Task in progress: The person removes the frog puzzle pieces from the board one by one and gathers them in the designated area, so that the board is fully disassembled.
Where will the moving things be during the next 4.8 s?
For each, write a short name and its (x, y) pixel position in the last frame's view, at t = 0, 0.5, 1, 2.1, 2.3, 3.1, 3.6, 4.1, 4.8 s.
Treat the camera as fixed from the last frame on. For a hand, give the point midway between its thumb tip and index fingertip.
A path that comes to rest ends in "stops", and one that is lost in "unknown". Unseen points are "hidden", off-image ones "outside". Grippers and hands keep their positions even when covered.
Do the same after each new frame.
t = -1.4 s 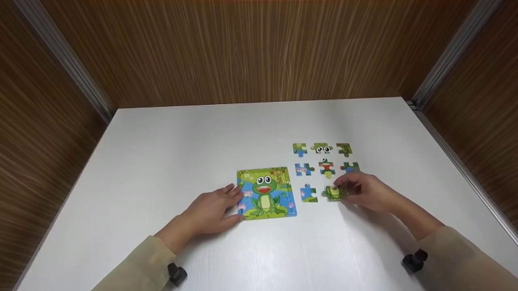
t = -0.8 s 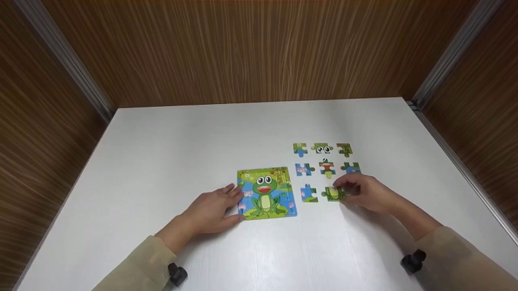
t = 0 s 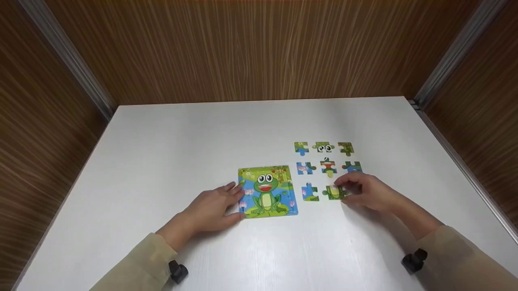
right hand: (343, 192) (344, 187) (327, 181) (288, 198) (288, 200) stops

